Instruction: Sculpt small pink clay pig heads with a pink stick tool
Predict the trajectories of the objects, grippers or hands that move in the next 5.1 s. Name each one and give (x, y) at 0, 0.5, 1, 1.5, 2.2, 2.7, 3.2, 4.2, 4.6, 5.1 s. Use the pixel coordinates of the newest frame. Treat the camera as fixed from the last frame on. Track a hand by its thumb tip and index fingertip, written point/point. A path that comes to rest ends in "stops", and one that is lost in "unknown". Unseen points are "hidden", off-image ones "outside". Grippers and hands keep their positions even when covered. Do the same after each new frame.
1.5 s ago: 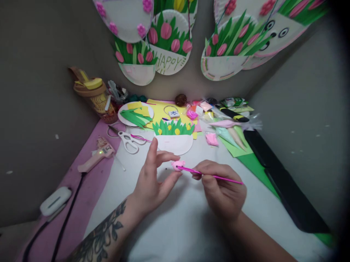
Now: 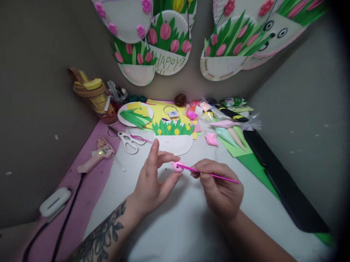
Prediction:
small pink clay pig head: (177, 167) (177, 166) (176, 165) (176, 164) (184, 138) (182, 139) stops
pink stick sculpting tool: (208, 174) (214, 170) (213, 171) (210, 161) (219, 152) (221, 152) (221, 152) (191, 165) (187, 166) (184, 168)
left hand: (179, 173)/(157, 138) (178, 172)/(156, 137) (177, 172)/(153, 137) (177, 170)/(158, 138) (187, 138)/(185, 118) (184, 138)/(182, 120) (184, 138)/(180, 118) (164, 168)/(167, 163) (165, 169)/(167, 171) (169, 159)/(166, 174)
right hand: (201, 174)/(199, 172) (208, 170)/(206, 169) (208, 171)/(206, 171) (203, 164)/(198, 159) (213, 155)/(211, 147) (213, 155)/(212, 147) (212, 155)/(213, 147) (191, 174)/(188, 170) (186, 173)/(184, 174) (202, 147)/(199, 150)

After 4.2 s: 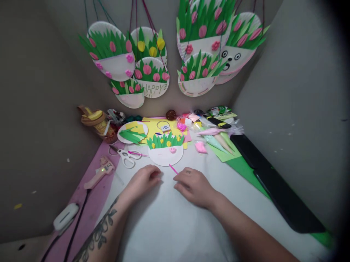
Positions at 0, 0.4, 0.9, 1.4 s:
left hand: (157, 179)/(160, 174) (158, 180)/(161, 181) (159, 170)/(157, 184) (154, 168)/(151, 165)
right hand: (178, 182)/(176, 179) (176, 182)/(175, 183) (186, 157)/(184, 159) (188, 111)/(191, 108)

